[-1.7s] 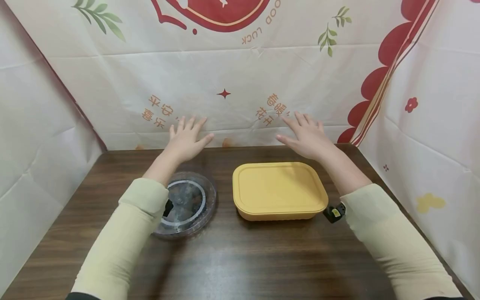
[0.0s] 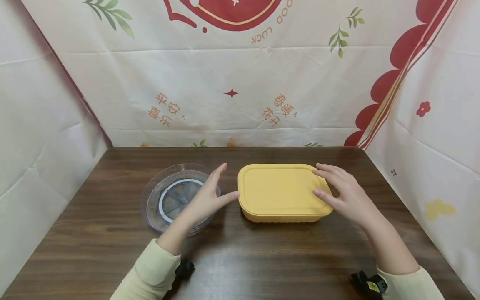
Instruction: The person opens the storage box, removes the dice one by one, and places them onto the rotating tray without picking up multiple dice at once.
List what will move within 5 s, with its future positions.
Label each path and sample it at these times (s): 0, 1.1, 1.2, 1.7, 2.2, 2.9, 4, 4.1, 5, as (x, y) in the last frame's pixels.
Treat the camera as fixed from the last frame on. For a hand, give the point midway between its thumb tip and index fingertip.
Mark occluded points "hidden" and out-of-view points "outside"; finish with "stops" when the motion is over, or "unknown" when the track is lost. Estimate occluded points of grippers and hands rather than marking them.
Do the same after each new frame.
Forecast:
yellow plastic box lid: (284, 188) (284, 188) (284, 188) (284, 188) (284, 189) (284, 189) (284, 185) (285, 183) (285, 173)
left hand: (240, 176) (249, 191) (249, 192) (253, 196) stops
right hand: (320, 183) (312, 201) (311, 202) (311, 208) (314, 208) (314, 209) (314, 204) (315, 203) (319, 193)

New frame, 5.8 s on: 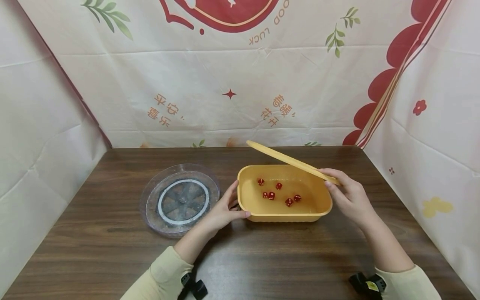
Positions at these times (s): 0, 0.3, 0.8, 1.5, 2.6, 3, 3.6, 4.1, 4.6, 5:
yellow plastic box lid: (292, 162) (298, 157) (308, 148) (323, 138) (336, 144) (338, 152) (338, 160) (340, 164) (341, 167) (342, 168)
right hand: (330, 178) (336, 174) (350, 167) (365, 158) (377, 157) (377, 159) (377, 162) (378, 165) (377, 170) (374, 176)

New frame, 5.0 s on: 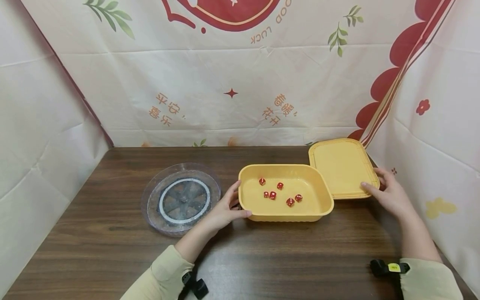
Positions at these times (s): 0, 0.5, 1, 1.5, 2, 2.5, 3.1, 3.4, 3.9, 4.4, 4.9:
right hand: (376, 176) (374, 180) (370, 186) (365, 192) (365, 192) (365, 192) (365, 187) (363, 183) (361, 176) (356, 173) (345, 175)

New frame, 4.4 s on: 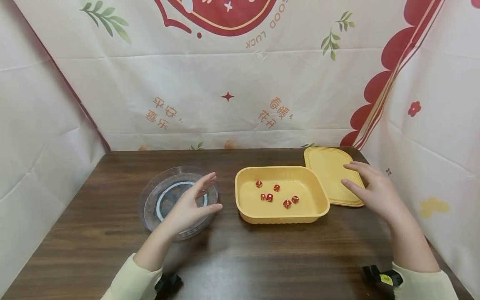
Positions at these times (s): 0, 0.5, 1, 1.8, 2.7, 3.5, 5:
left hand: (226, 189) (199, 191) (175, 189) (155, 194) (150, 202) stops
right hand: (351, 173) (339, 175) (325, 175) (304, 186) (297, 195) (296, 202) (294, 205)

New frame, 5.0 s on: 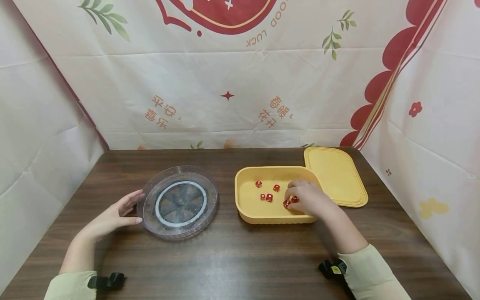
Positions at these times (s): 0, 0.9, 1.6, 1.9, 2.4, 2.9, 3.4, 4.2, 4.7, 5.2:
red die: (287, 203) (288, 200) (282, 198) (277, 196) (267, 193) (251, 193) (239, 192) (214, 196) (205, 198) (201, 199)
right hand: (294, 205) (295, 202) (290, 200) (285, 197) (275, 195) (259, 195) (247, 193) (223, 197) (214, 199) (208, 201)

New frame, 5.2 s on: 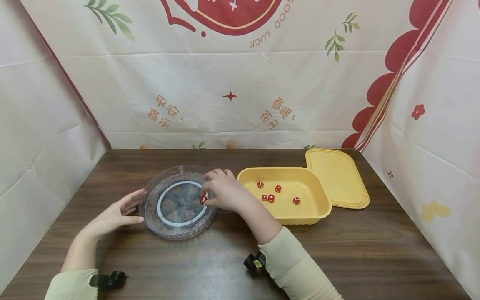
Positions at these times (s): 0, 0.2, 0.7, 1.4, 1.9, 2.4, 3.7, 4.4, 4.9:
right hand: (211, 201) (208, 201) (208, 202) (217, 202) (225, 201) (238, 198) (263, 193) (272, 192) (276, 198)

